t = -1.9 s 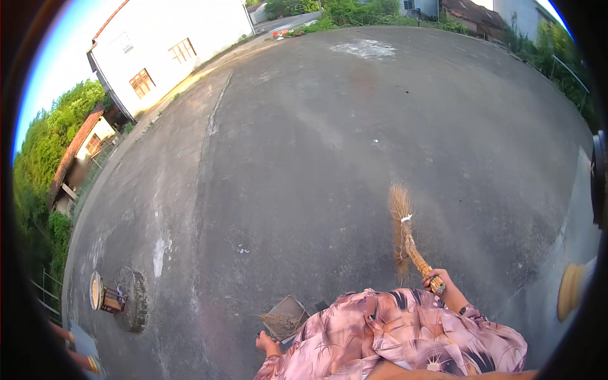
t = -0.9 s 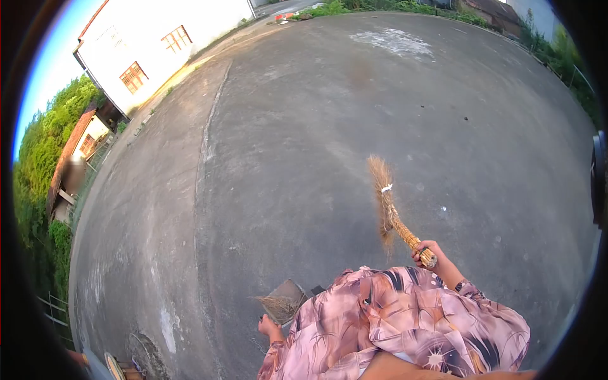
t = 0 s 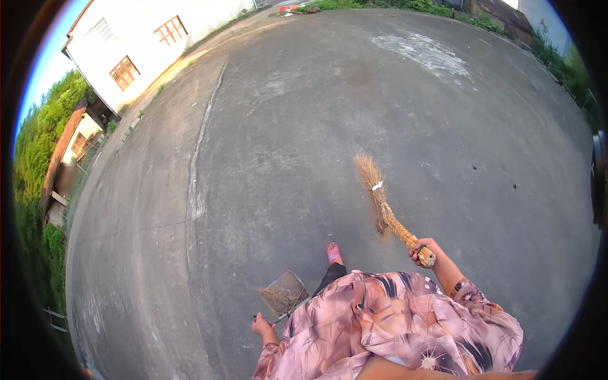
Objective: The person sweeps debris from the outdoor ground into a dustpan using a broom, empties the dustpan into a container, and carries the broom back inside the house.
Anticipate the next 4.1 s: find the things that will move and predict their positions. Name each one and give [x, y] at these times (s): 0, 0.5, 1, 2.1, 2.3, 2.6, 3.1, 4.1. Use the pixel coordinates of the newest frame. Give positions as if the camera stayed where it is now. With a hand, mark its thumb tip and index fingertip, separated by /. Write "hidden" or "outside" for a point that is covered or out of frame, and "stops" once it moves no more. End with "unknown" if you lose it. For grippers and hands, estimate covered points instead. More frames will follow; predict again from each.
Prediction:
straw broom: [386, 209] [351, 118] [320, 60] [303, 24] [301, 20] [302, 19] [294, 13] [286, 9]
long-handled metal dustpan: [284, 294] [270, 181] [273, 109] [276, 52] [275, 46] [276, 41] [275, 31] [270, 23]
left hand: [259, 315]/[261, 318] [248, 187]/[249, 190] [256, 115]/[257, 117] [268, 53]/[267, 55] [269, 46]/[268, 47] [268, 41]/[268, 42] [268, 32]/[268, 33] [265, 24]/[265, 24]
right hand: [417, 247]/[414, 247] [370, 144]/[369, 146] [334, 68]/[334, 70] [311, 25]/[311, 26] [308, 21]/[307, 22] [306, 20]/[306, 20] [299, 13]/[299, 14] [289, 9]/[289, 9]

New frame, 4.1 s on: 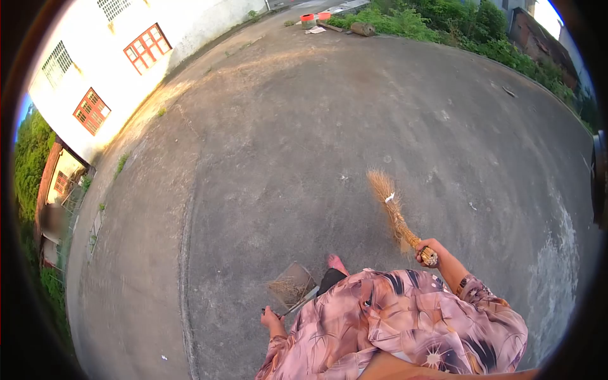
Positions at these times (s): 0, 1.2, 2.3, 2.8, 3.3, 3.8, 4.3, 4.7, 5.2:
straw broom: [396, 217] [313, 62] [300, 36] [302, 31] [297, 24] [295, 23] [295, 18] [295, 15] [301, 15]
long-handled metal dustpan: [293, 287] [272, 109] [273, 59] [277, 53] [278, 39] [277, 36] [278, 29] [280, 25] [285, 17]
left hand: [267, 306]/[269, 309] [255, 112]/[256, 114] [261, 59]/[262, 60] [266, 52]/[267, 53] [267, 39]/[269, 40] [269, 36]/[271, 36] [271, 29]/[272, 30] [275, 24]/[277, 24] [278, 17]/[279, 17]
right hand: [420, 248]/[420, 250] [323, 66]/[323, 68] [304, 38]/[304, 38] [303, 34]/[303, 34] [299, 25]/[299, 25] [297, 24]/[297, 24] [297, 18]/[297, 19] [297, 15]/[297, 16] [303, 14]/[303, 15]

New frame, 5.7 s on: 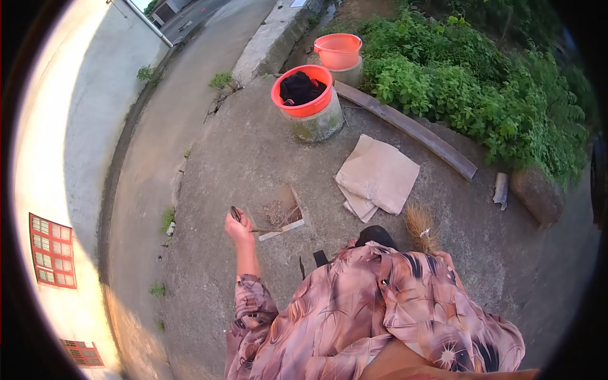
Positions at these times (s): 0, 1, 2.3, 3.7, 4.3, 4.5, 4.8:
straw broom: [427, 242] [387, 157] [333, 66] [555, 327] [584, 228] hidden hidden
long-handled metal dustpan: [280, 212] [301, 71] [290, 70] [526, 159] [591, 204] hidden hidden
left hand: [230, 211]/[240, 213] [304, 109]/[300, 110] [281, 115]/[277, 119] [528, 145]/[528, 143] [595, 185]/[595, 184] unknown
right hand: [438, 252]/[435, 254] [387, 180]/[384, 181] [331, 123]/[334, 123] [550, 309]/[548, 308] [573, 254]/[572, 255] unknown

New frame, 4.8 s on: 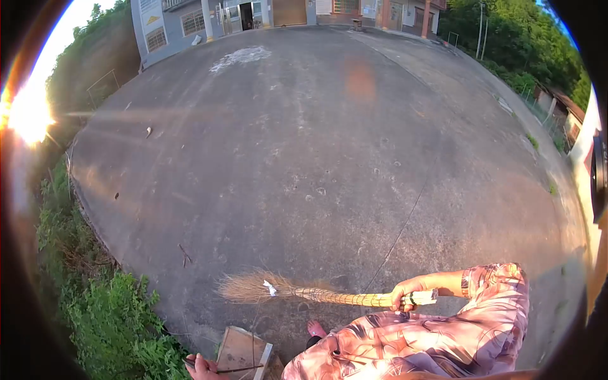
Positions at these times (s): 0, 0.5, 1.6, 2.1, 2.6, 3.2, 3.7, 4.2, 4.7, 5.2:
straw broom: [312, 294] [304, 150] [278, 87] [252, 60] [248, 52] [239, 43] [237, 42] [227, 40] [224, 40] [218, 40]
long-handled metal dustpan: [244, 355] [208, 223] [209, 125] [216, 98] [219, 83] [217, 74] [219, 66] [214, 59] [209, 59] [206, 55]
left hand: [198, 356]/[193, 356] [177, 246]/[178, 248] [195, 128]/[195, 127] [205, 100]/[204, 100] [211, 85]/[210, 85] [214, 74]/[215, 76] [215, 67]/[215, 66] [209, 60]/[210, 60] [205, 59]/[205, 59] [203, 55]/[203, 55]
right hand: [394, 308]/[398, 308] [319, 177]/[321, 179] [280, 88]/[277, 85] [257, 58]/[256, 58] [252, 50]/[251, 51] [243, 41]/[243, 41] [239, 41]/[238, 43] [231, 38]/[230, 40] [226, 40]/[226, 40] [221, 39]/[220, 40]

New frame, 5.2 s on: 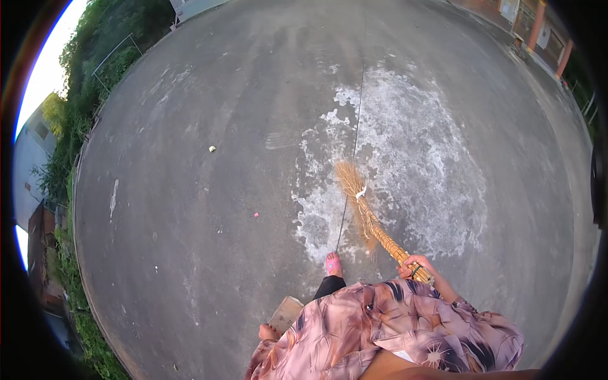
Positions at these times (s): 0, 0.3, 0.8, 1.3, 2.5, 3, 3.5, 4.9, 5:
straw broom: [373, 224] [344, 144] [308, 62] [291, 25] outside outside outside outside outside
long-handled metal dustpan: [288, 314] [272, 235] [258, 120] [258, 87] [272, 20] [279, 7] [285, 0] outside outside
left hand: [271, 326]/[272, 327] [252, 244]/[252, 243] [238, 134]/[239, 134] [247, 92]/[247, 93] [266, 21]/[266, 22] [272, 7]/[272, 7] outside/[280, 1] outside outside
right hand: [406, 263]/[400, 268] [378, 176]/[371, 184] [325, 70]/[325, 72] [304, 27]/[302, 26] outside outside outside outside outside

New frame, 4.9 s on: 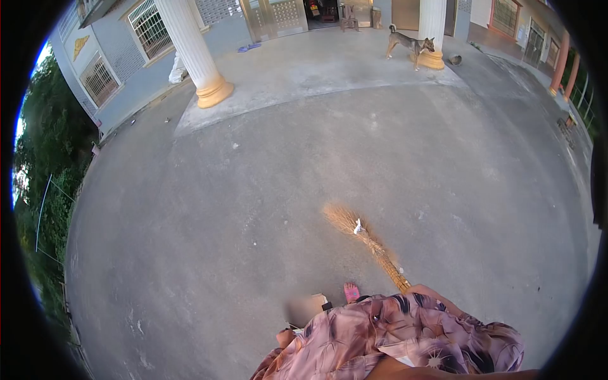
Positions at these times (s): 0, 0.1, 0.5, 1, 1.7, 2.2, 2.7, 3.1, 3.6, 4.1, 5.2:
straw broom: [375, 249] [365, 220] [322, 132] [306, 82] [273, 40] [266, 29] [259, 22] [262, 22] [264, 15] [266, 14] [281, 9]
long-handled metal dustpan: [307, 310] [300, 292] [282, 207] [272, 138] [244, 83] [240, 61] [241, 63] [241, 49] [244, 40] [249, 36] [265, 27]
left hand: [291, 329]/[291, 328] [283, 307]/[283, 307] [267, 223]/[268, 224] [258, 148]/[259, 148] [237, 86]/[237, 86] [232, 63]/[232, 63] [233, 65]/[232, 66] [236, 51]/[234, 51] [237, 41]/[237, 41] [245, 37]/[245, 37] [260, 28]/[260, 29]
right hand: [405, 295]/[401, 298] [398, 267]/[395, 271] [354, 155]/[352, 158] [324, 91]/[323, 94] [284, 38]/[283, 39] [272, 28]/[271, 29] [263, 20]/[264, 21] [266, 20]/[265, 22] [266, 14]/[266, 14] [269, 12]/[268, 13] [280, 8]/[280, 9]

